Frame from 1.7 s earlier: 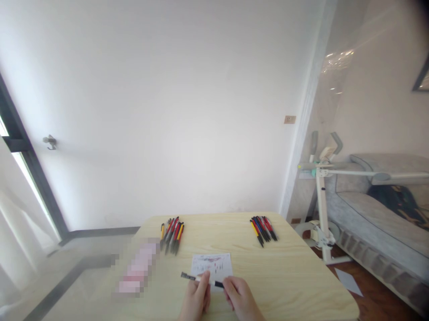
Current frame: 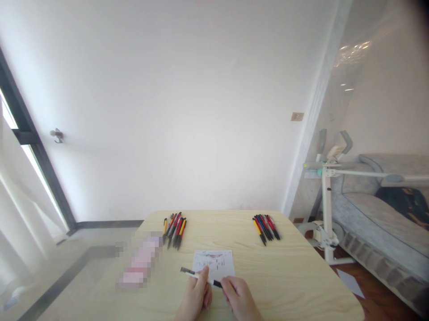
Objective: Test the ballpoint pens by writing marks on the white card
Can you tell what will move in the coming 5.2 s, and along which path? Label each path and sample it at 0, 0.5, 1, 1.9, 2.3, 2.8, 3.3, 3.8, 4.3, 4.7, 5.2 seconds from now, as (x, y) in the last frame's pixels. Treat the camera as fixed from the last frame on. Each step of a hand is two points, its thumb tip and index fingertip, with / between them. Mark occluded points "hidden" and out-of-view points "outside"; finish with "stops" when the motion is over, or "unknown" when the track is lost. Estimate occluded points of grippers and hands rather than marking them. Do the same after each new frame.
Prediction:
right hand: (222, 277)/(226, 299) (220, 282)/(221, 298) (226, 271)/(225, 288) (227, 272)/(228, 293) (227, 272)/(228, 291) (227, 270)/(228, 290) (227, 270)/(228, 290) (228, 272)/(228, 291) (227, 273)/(228, 291) stops

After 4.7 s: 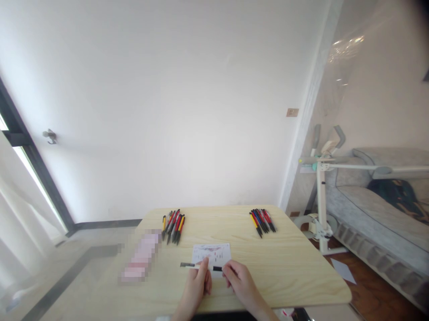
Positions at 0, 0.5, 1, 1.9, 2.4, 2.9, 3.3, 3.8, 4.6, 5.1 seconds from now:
right hand: (224, 266)/(224, 279) (223, 270)/(225, 278) (222, 272)/(223, 271) (225, 264)/(225, 282) (223, 268)/(225, 280) (223, 269)/(223, 275) (222, 271)/(222, 270) (226, 263)/(224, 280) (224, 267)/(224, 280) (224, 269)/(221, 272)

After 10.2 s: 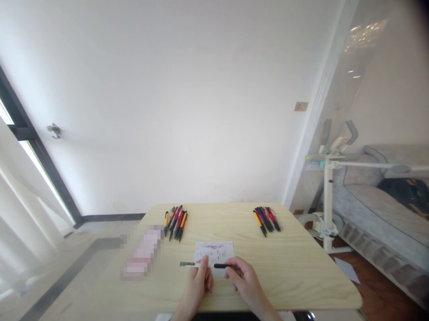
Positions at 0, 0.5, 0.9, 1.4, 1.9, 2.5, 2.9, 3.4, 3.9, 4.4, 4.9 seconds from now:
left hand: (207, 256)/(208, 286) (208, 256)/(208, 285) (207, 257)/(208, 285) (208, 256)/(209, 287) (208, 257)/(208, 283) (207, 256)/(209, 277) (209, 251)/(210, 272) (209, 253)/(209, 275) stops
right hand: (227, 268)/(225, 268) (227, 268)/(225, 266) (230, 261)/(228, 277) (229, 263)/(226, 278) (228, 265)/(227, 277) (227, 261)/(225, 266) (227, 254)/(225, 257) (224, 255)/(224, 258) (223, 253)/(222, 257) (222, 254)/(222, 258) (222, 255)/(220, 252)

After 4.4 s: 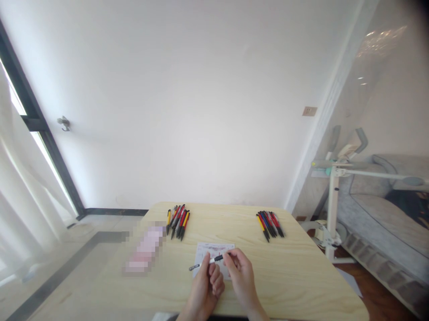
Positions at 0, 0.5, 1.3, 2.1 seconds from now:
right hand: (225, 256)/(224, 260) (226, 257)/(223, 255) (223, 256)/(226, 258) (224, 258)/(223, 248)

